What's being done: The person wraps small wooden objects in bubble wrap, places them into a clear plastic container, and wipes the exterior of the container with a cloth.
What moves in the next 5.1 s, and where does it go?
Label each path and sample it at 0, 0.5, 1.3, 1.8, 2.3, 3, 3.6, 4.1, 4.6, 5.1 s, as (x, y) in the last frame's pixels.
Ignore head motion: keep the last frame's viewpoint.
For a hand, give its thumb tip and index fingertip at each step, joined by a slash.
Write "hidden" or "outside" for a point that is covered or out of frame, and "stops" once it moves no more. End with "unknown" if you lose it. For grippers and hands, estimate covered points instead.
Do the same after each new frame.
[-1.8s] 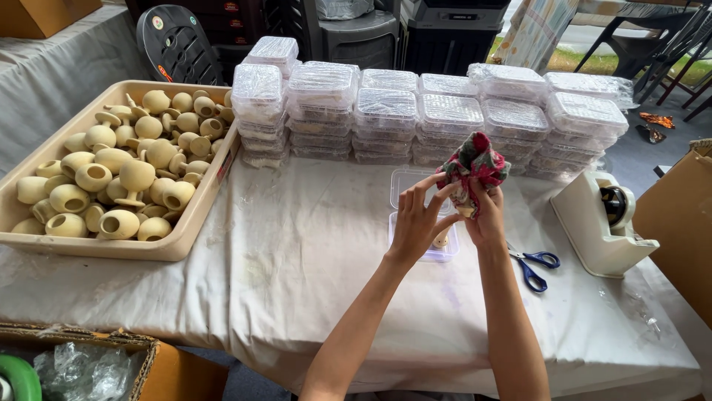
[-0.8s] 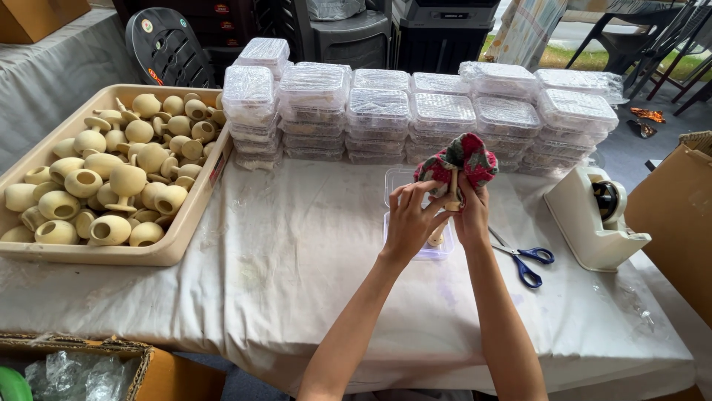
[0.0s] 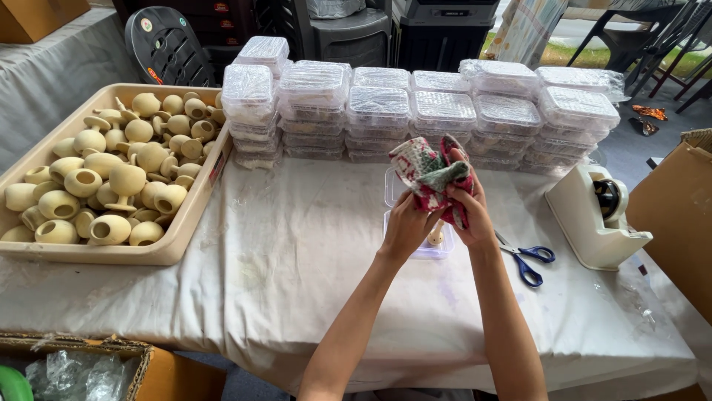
red and green floral cloth: (432, 175) (490, 167) (464, 175) (461, 189) (475, 189) (455, 181) (461, 180) (468, 182) (484, 180) (494, 182)
small wooden spindle: hidden hidden hidden hidden hidden (437, 193) (444, 196) (398, 163) (410, 192) (410, 189)
small wooden spindle: hidden hidden hidden hidden (411, 231) (411, 231) (411, 231) (411, 231) (411, 231) (407, 210)
left hand: (443, 208)/(437, 198) (438, 197)/(436, 191) (442, 200)/(441, 192) (436, 202)/(435, 192) (440, 206)/(426, 200) (430, 194)/(424, 188) (443, 204)/(435, 194) (409, 179)/(404, 176) (426, 201)/(414, 193) (420, 242)/(420, 234)
right hand: (449, 189)/(453, 152) (507, 175)/(500, 165) (483, 175)/(479, 166) (480, 176)/(473, 167) (509, 178)/(486, 163) (467, 177)/(462, 174) (475, 178)/(471, 171) (490, 180)/(480, 171) (513, 178)/(499, 169) (530, 182)/(507, 169)

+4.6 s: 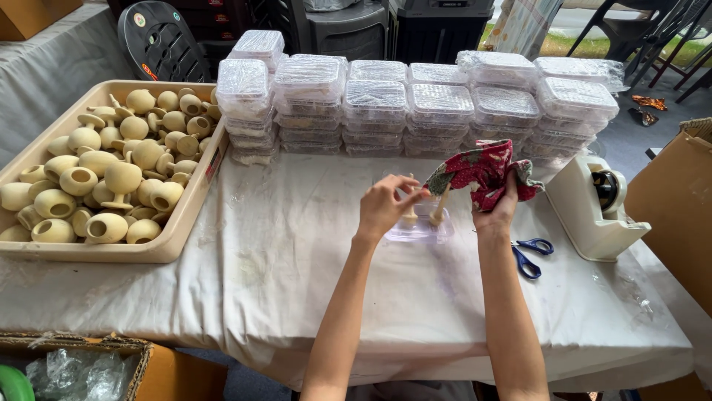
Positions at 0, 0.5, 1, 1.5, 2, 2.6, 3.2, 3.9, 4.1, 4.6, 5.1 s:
red and green floral cloth: (484, 173) (493, 174) (499, 169) (460, 168) (465, 173) (439, 171) (456, 175) (480, 171) (478, 170) (448, 173) (444, 176)
small wooden spindle: (411, 212) (408, 202) (411, 215) (416, 174) (449, 184) (441, 187) (433, 189) (417, 202) (409, 177) (452, 192) hidden
left hand: (426, 193)/(413, 185) (420, 235)/(420, 227) (413, 220)/(417, 207) (419, 182)/(416, 168) (444, 197)/(444, 182) (448, 205)/(424, 164) (431, 194)/(429, 176) (401, 209)/(404, 195) (404, 184)/(401, 178) (448, 221)/(446, 205) (450, 211)/(445, 173)
right hand: (513, 170)/(498, 161) (530, 174)/(507, 161) (556, 193)/(521, 151) (476, 172)/(474, 154) (473, 168)/(469, 158) (450, 174)/(449, 156) (455, 172)/(462, 156) (492, 169)/(502, 160) (505, 168)/(498, 156) (470, 169)/(463, 169) (456, 172)/(448, 165)

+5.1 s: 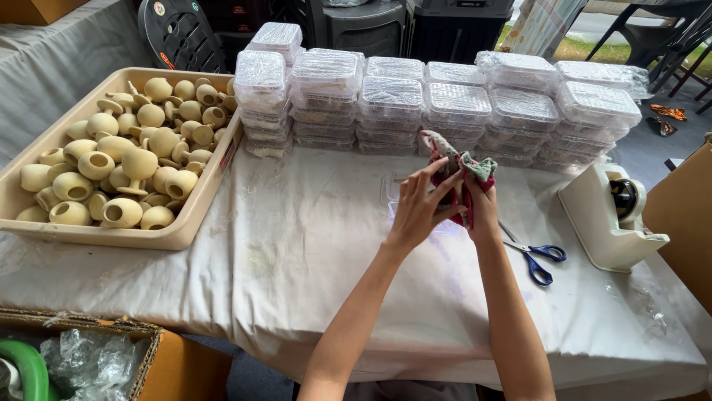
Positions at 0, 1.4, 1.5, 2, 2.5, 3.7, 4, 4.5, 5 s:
red and green floral cloth: (458, 175) (473, 183) (484, 184) (521, 206) stops
small wooden spindle: (421, 177) (421, 177) (421, 177) (421, 177) (421, 177) (421, 177) (424, 188) (433, 173) (424, 205)
small wooden spindle: hidden (465, 190) (460, 184) (426, 161) (428, 173) (415, 220) stops
small wooden spindle: (441, 209) (441, 209) (441, 209) (441, 209) (428, 212) (432, 222) stops
left hand: (464, 211)/(460, 172) (462, 202)/(455, 183) (453, 195)/(447, 176) (420, 171)/(412, 155) (420, 180)/(413, 165) (404, 238)/(394, 182) (404, 243)/(394, 181) (404, 243)/(392, 178) (393, 207)/(392, 184)
right hand: (471, 172)/(463, 164) (494, 171)/(491, 164) (509, 173)/(509, 167) (484, 177)/(534, 159) (433, 223)/(432, 211) (436, 203)/(445, 177) (436, 203)/(433, 176) (437, 193)/(445, 176) (443, 211)/(435, 200)

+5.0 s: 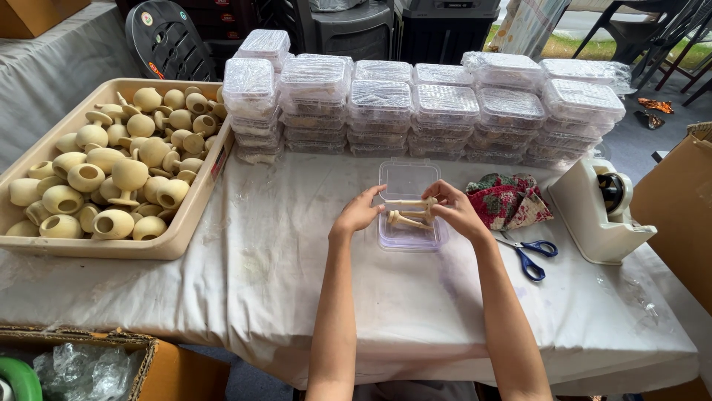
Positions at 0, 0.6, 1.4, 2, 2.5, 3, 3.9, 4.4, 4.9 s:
left hand: (385, 206)/(383, 183) (387, 210)/(384, 186) (378, 209)/(369, 174) (376, 185)/(374, 166) (382, 179)/(383, 184) (386, 203)/(386, 180) (396, 221)/(386, 194) (400, 243)/(389, 194) (402, 242)/(389, 193)
right hand: (433, 209)/(426, 198) (422, 218)/(420, 216) (438, 190)/(452, 176) (447, 180)/(445, 169) (459, 174)/(435, 185) (433, 203)/(432, 184) (425, 236)/(420, 195) stops

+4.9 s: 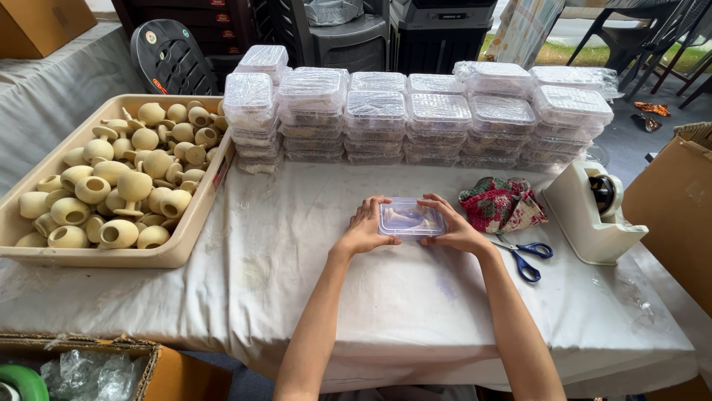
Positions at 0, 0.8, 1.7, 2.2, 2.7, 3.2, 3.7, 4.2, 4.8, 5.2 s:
red and green floral cloth: (502, 205) (502, 205) (486, 174) (439, 183) (398, 199) (400, 217) (414, 178) (417, 218) (415, 220) (418, 223)
left hand: (401, 248)/(387, 200) (405, 229)/(381, 186) (424, 215)/(416, 196) (418, 203)/(395, 178) (387, 184)/(390, 180) (402, 198)/(398, 181) (412, 206)/(380, 166) (391, 196)/(373, 179) (370, 202)/(369, 185) (387, 245)/(380, 187)
right hand: (422, 246)/(416, 203) (452, 198)/(464, 183) (496, 174)/(515, 157) (481, 118)/(497, 80) (442, 185)/(440, 148) (416, 210)/(407, 172) (440, 182)/(444, 171) (433, 206)/(437, 182) (392, 231)/(383, 207) (396, 231)/(388, 208)

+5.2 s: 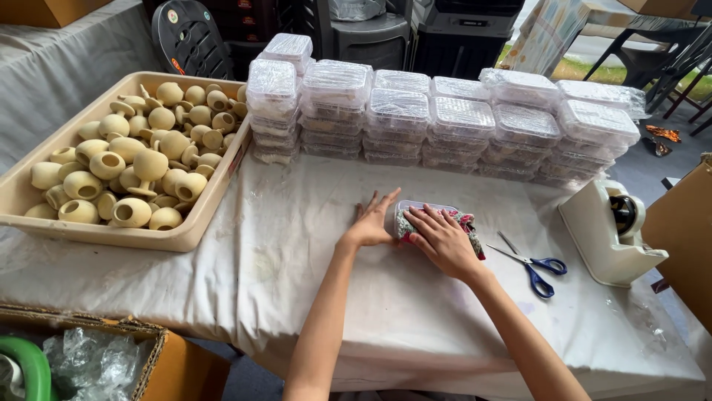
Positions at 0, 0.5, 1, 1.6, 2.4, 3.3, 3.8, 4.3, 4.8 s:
red and green floral cloth: (441, 229) (450, 221) (452, 231) (461, 215) (427, 219) (474, 212) (471, 217) (441, 211) (429, 218)
clear hinged plastic container: (423, 222) (431, 225) (432, 224) (433, 221) (446, 219) (447, 216) (442, 225) (429, 227) (426, 222)
left hand: (402, 248)/(399, 189) (408, 252)/(401, 203) (415, 257)/(406, 203) (417, 249)/(418, 191) (399, 202)/(424, 206) (422, 206)/(442, 200) (431, 217)/(447, 229) (415, 203)/(416, 208) (393, 195)/(418, 202)
right hand: (414, 235)/(407, 211) (422, 217)/(425, 195) (424, 231)/(431, 207) (450, 199)/(457, 191) (402, 209)/(411, 182) (495, 186)/(472, 187) (492, 189)/(472, 192) (463, 190)/(455, 186) (401, 219)/(411, 189)

